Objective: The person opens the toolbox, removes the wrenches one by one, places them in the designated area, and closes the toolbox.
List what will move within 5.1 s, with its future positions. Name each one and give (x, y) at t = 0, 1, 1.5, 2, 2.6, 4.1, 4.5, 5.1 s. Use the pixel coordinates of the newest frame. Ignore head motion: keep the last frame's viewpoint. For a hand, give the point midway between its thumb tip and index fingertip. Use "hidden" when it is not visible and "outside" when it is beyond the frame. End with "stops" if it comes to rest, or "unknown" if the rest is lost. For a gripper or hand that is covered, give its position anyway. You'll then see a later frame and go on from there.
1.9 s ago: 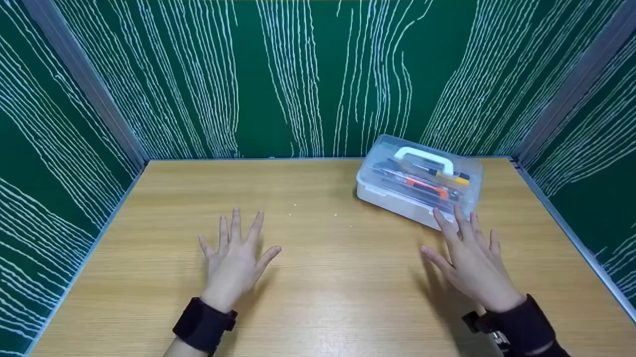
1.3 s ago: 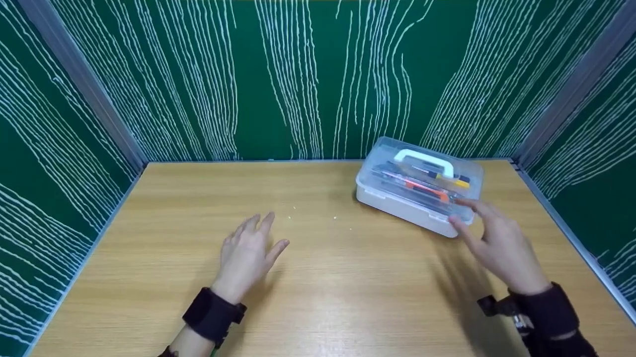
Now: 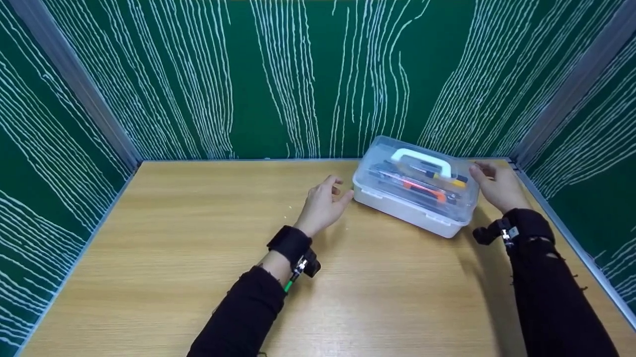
white plastic toolbox with clear lid: (415, 186) (410, 192) (402, 198) (393, 206) (385, 214) (364, 233) stops
left hand: (362, 185) (367, 180) (359, 182) (352, 183) (344, 180) (342, 181) (340, 206) (353, 258)
right hand: (486, 162) (480, 170) (473, 178) (465, 190) (458, 209) (423, 261) (427, 203) (402, 169)

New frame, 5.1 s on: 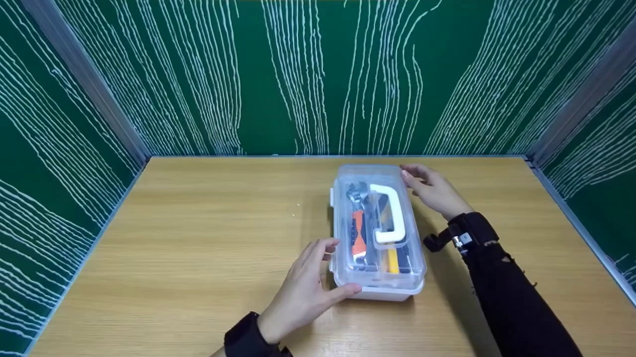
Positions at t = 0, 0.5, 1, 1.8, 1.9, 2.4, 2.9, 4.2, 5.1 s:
white plastic toolbox with clear lid: (376, 232) (375, 233) (370, 238) (352, 246) stops
left hand: (363, 260) (360, 258) (354, 266) (335, 277) (334, 275) (325, 225) (337, 202) stops
right hand: (414, 168) (412, 170) (404, 175) (388, 182) (389, 182) (403, 206) (400, 227) stops

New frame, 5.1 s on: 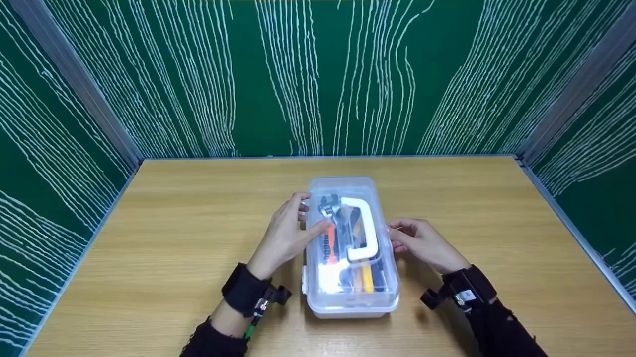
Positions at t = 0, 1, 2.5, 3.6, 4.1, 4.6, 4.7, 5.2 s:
left hand: (333, 207) (332, 206) (333, 206) (335, 207) (334, 206) (330, 205) (332, 205) (404, 262)
right hand: (397, 230) (407, 231) (398, 246) (398, 231) (396, 227) (396, 222) (397, 220) (400, 212)

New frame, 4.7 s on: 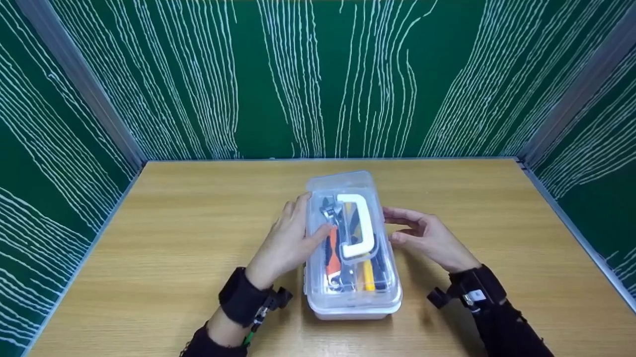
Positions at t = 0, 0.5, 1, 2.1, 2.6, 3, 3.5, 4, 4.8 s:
left hand: (334, 206) (405, 262) (404, 273) (396, 269) (394, 269) (387, 269) (381, 264) (370, 263) (349, 258)

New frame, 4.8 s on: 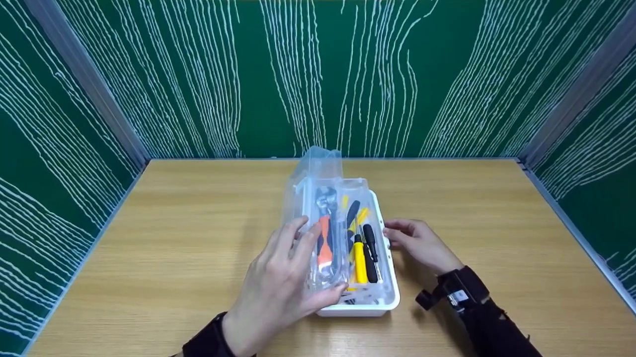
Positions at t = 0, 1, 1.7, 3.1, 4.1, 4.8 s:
white plastic toolbox with clear lid: (345, 241) (342, 242) (335, 242) (321, 242) (321, 238) (325, 234)
left hand: (347, 255) (321, 251) (298, 246) (259, 256) (258, 256) (267, 257)
right hand: (393, 225) (393, 225) (394, 224) (393, 224) (399, 220) (405, 215)

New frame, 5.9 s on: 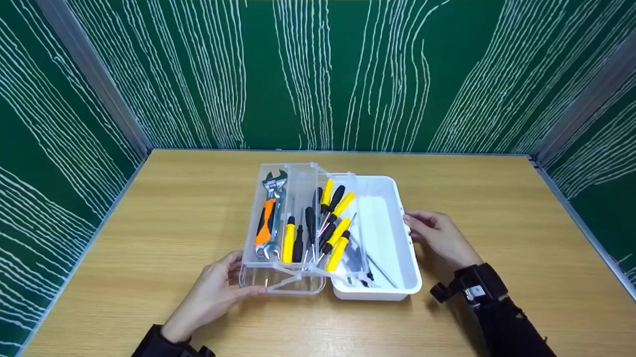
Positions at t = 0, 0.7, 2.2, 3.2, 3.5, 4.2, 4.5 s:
left hand: (271, 266) (264, 260) (277, 203) (290, 194) stops
right hand: (414, 212) (416, 212) (409, 211) (392, 227) (387, 229) stops

